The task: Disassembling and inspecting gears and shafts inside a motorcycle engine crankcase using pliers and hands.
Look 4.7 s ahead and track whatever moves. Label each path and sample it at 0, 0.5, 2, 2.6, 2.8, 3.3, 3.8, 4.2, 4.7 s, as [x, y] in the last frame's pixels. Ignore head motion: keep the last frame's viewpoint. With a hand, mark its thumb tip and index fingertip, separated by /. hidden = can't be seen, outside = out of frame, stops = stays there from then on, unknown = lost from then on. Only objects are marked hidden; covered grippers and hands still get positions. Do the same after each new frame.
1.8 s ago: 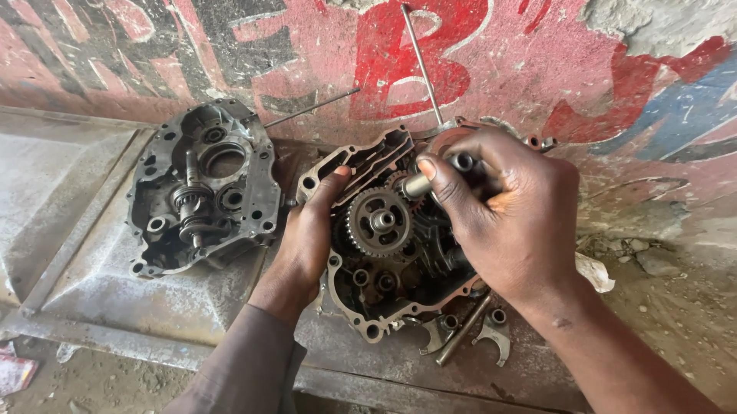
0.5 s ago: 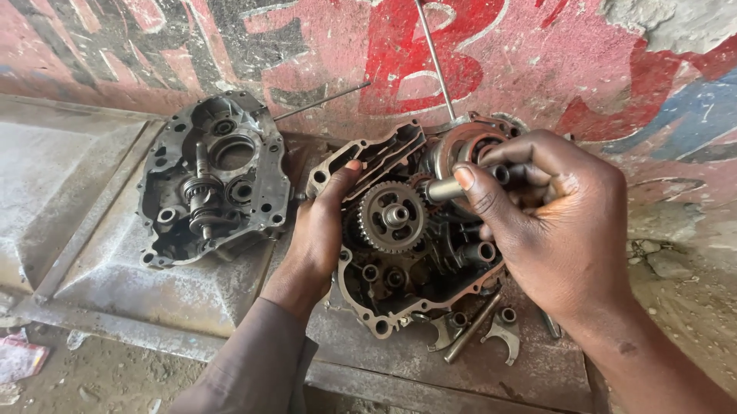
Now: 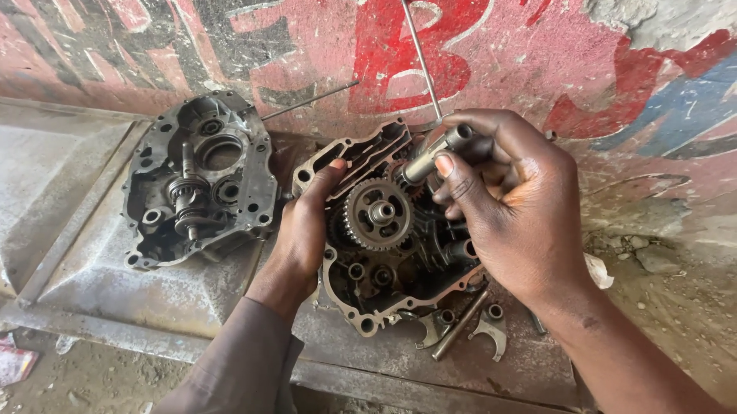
long splined shaft with small gears: [419, 169] [426, 183] [423, 175] [425, 179] [429, 185] stops
left hand: [337, 166]/[350, 165] [341, 162]/[346, 170] [336, 168]/[348, 163] [341, 163]/[359, 167] [342, 163]/[359, 168] [344, 162]/[358, 170] [343, 162]/[355, 170] [339, 160]/[364, 165] [339, 164]/[352, 159]
right hand: [438, 160]/[440, 134] [425, 182]/[436, 175] [429, 174]/[452, 232] [412, 198]/[405, 205] [417, 206]/[411, 196] [424, 210]/[420, 200] [429, 211]/[426, 205] [430, 211]/[427, 208] [429, 197]/[428, 202]

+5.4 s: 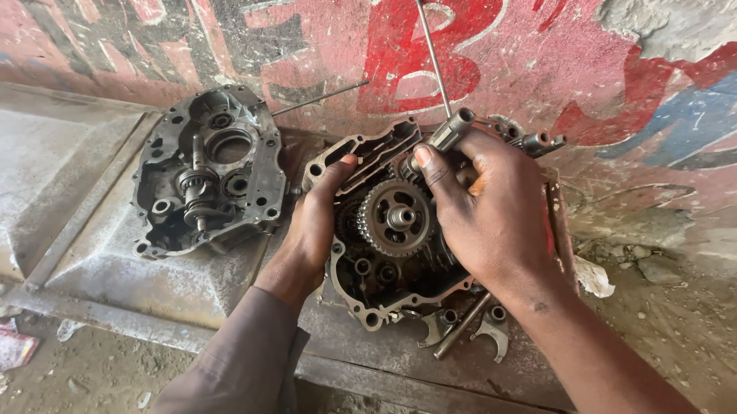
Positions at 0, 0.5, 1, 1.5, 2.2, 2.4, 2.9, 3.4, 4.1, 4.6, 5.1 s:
long splined shaft with small gears: [424, 156] [426, 160] [431, 165] [443, 188] stops
shaft with stack of large gears: [394, 219] [394, 219] [394, 219] [398, 220] [398, 219] [397, 219] [394, 219] [400, 218] [439, 243] [550, 241] [639, 186]
left hand: [345, 162]/[359, 159] [343, 164]/[358, 158] [347, 163]/[359, 158] [352, 160]/[361, 162] [356, 158]/[376, 169] [354, 161]/[372, 163] [350, 160]/[358, 179] [353, 159]/[369, 176] [349, 156]/[370, 172] [348, 157]/[357, 176] [347, 161]/[365, 168]
right hand: [423, 147]/[430, 170] [428, 156]/[425, 170] [429, 165]/[427, 192] [443, 188]/[427, 194] [416, 192]/[409, 178] [420, 179]/[409, 173] [411, 187]/[402, 176] [417, 185]/[412, 183] [458, 190]/[452, 189] [614, 158]/[555, 190] [652, 167]/[598, 141]

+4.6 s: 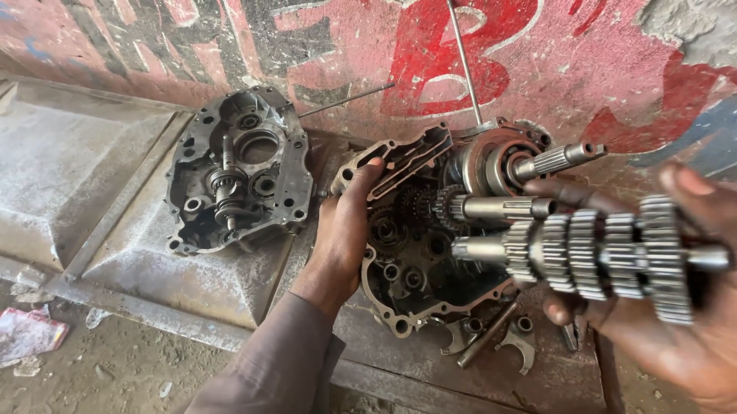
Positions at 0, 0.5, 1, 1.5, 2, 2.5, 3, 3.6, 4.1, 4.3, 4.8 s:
long splined shaft with small gears: [466, 207] [466, 207] [466, 207] [466, 207] [466, 207] [466, 207] [466, 207] [478, 209] [471, 228] stops
shaft with stack of large gears: [593, 254] [687, 200] [726, 168] [651, 233] [579, 266] [508, 268] [502, 267] [492, 275] stops
right hand: [663, 171]/[595, 201] [699, 179]/[639, 151] outside/[723, 116] [674, 177]/[617, 209] [557, 229]/[523, 224] [473, 256]/[506, 240] [480, 299]/[494, 221] [506, 221]/[525, 198] [485, 224]/[480, 232] [502, 216]/[476, 223] [535, 218]/[504, 217]

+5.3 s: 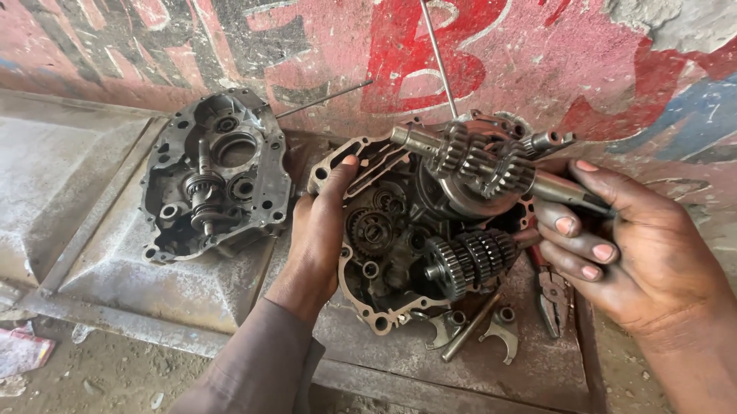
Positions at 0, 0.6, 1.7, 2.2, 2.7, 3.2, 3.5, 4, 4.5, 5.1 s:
long splined shaft with small gears: [507, 171] [484, 181] [393, 177] [312, 190] [323, 192] [323, 192] [324, 191] [325, 192] [387, 204] [430, 236]
shaft with stack of large gears: [472, 259] [472, 259] [472, 259] [429, 265] [439, 264] [455, 264] [475, 253] [517, 201] [494, 219] [492, 231]
left hand: [351, 159]/[340, 186] [358, 165]/[355, 151] [389, 160]/[353, 104] [293, 129]/[317, 119] [312, 134]/[323, 134] [306, 135]/[321, 134] [307, 136]/[322, 142] [310, 136]/[324, 135] [426, 184]/[409, 162] [494, 243]/[465, 180]
right hand: [574, 172]/[537, 175] [561, 174]/[518, 179] [435, 251]/[431, 202] [387, 275]/[431, 246] [431, 281]/[430, 243] [490, 291]/[448, 230] [500, 293]/[466, 225] [517, 197]/[541, 168] [504, 206]/[537, 173] [500, 201]/[502, 184]

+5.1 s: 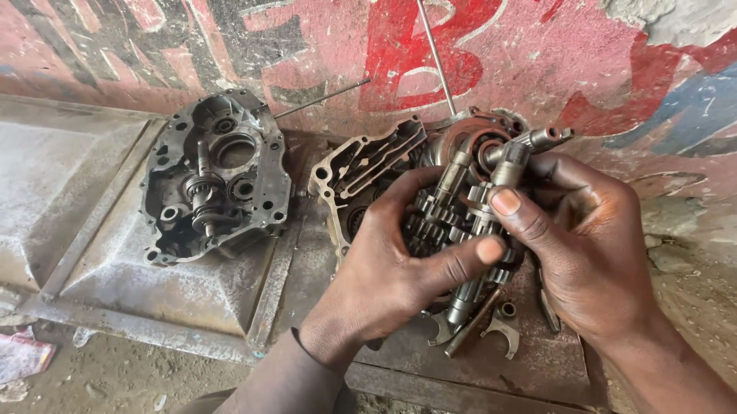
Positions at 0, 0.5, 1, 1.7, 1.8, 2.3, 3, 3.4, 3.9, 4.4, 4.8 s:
long splined shaft with small gears: [428, 236] [447, 246] [453, 258] [464, 270] [469, 278] [489, 296] [520, 324] [515, 313] [516, 296] [488, 342] [488, 342]
shaft with stack of large gears: [489, 230] [502, 240] [511, 236] [514, 251] [523, 258] [556, 280] [555, 319] [552, 308] [538, 291] stops
left hand: [491, 242]/[463, 180] [516, 276]/[481, 211] [492, 251]/[483, 201] [508, 261]/[489, 221] [483, 242]/[495, 217] [482, 301]/[505, 228] [503, 358]/[516, 261] [504, 345]/[517, 283] [496, 302]/[486, 314] [281, 177]/[290, 187] [308, 155]/[343, 169]
right hand: [498, 200]/[499, 183] [501, 198]/[498, 192] [526, 192]/[515, 175] [494, 204]/[486, 228] [491, 212]/[478, 220] [500, 217]/[473, 209] [542, 269]/[517, 263] [532, 255]/[522, 253] [505, 248]/[527, 245] [405, 254]/[390, 251] [387, 255]/[398, 247]

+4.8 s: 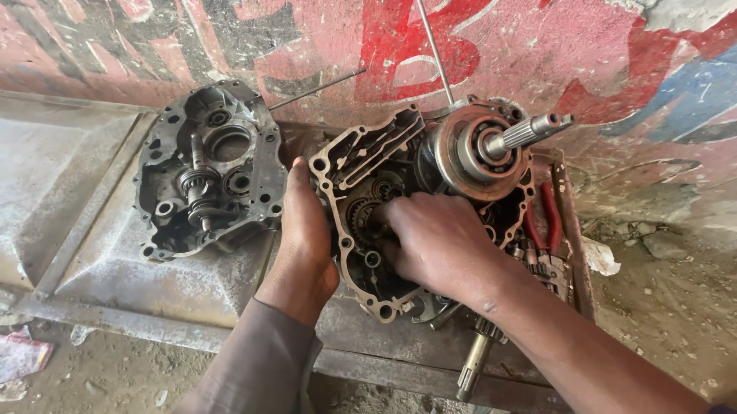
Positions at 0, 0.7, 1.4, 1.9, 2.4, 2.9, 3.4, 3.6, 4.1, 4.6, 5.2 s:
dark flat toothed gear: [367, 219] [368, 218] [369, 219] [369, 219] [370, 221] [371, 222] [379, 226] [397, 211] [429, 199] stops
left hand: [304, 144]/[339, 159] [302, 146]/[351, 152] [302, 144]/[352, 152] [301, 148]/[354, 152] [301, 148]/[352, 153] [302, 146]/[349, 151] [309, 159]/[286, 147] [361, 172]/[352, 154] [421, 197]/[431, 225] [428, 213]/[438, 214] [421, 201]/[428, 207]
right hand: [386, 245]/[396, 237] [380, 244]/[382, 231] [389, 234]/[382, 233] [393, 239]/[392, 237] [393, 236]/[391, 234] [381, 251]/[387, 244] [398, 225]/[409, 237] [423, 205]/[434, 216] [437, 217]/[424, 199] [434, 218]/[432, 195] [432, 219]/[439, 191]

